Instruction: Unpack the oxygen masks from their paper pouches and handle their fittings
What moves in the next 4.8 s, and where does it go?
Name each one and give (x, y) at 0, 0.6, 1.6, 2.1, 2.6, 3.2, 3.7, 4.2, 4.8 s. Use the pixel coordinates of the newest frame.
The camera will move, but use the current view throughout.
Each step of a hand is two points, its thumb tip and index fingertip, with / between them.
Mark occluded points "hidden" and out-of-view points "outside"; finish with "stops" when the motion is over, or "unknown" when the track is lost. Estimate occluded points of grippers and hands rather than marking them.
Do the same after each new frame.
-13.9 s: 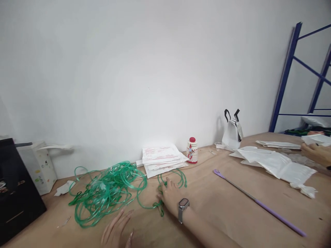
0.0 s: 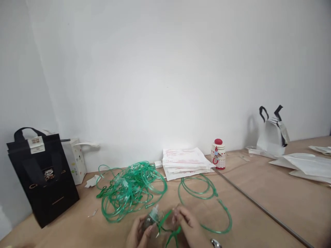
clear oxygen mask with green strap: (151, 220) (153, 220) (143, 215) (139, 220) (151, 224) (144, 224) (139, 221) (145, 223) (151, 224)
left hand: (149, 222)/(150, 217) (151, 225)/(151, 209) (144, 217)/(142, 212) (143, 216)/(140, 213) (146, 220)/(150, 215) (138, 219)/(140, 215) (133, 216)/(135, 216) (139, 218)/(140, 216) (146, 221)/(147, 217)
right hand: (175, 211)/(174, 224) (161, 230)/(164, 237) (167, 232)/(170, 245) outside (162, 238)/(159, 227) (174, 223)/(168, 231) (178, 214)/(173, 220) (169, 223)/(166, 224) (165, 234)/(167, 242)

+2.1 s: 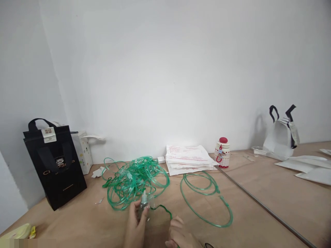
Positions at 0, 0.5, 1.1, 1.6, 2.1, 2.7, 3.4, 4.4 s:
clear oxygen mask with green strap: (143, 209) (155, 213) (148, 212) (143, 210) (149, 211) (154, 213) (145, 210) (145, 209)
left hand: (147, 205)/(144, 203) (150, 209)/(153, 205) (143, 207)/(144, 204) (137, 204)/(139, 205) (143, 207)/(144, 205) (150, 210)/(151, 206) (140, 208)/(142, 203) (143, 204)/(143, 202)
right hand: (166, 236)/(170, 247) (165, 226)/(162, 216) (176, 213)/(171, 220) (181, 205)/(175, 211) (172, 213)/(169, 214) (167, 223)/(169, 230) (175, 216)/(174, 224) (250, 151)/(281, 175)

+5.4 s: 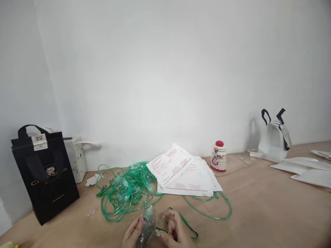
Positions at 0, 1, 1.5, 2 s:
clear oxygen mask with green strap: (148, 225) (149, 226) (155, 231) (156, 233)
left hand: (143, 219)/(146, 217) (143, 219)/(149, 216) (149, 223)/(156, 221) (150, 222)/(156, 221)
right hand: (160, 229)/(163, 221) (157, 237)/(158, 226) outside/(162, 243) outside/(161, 238)

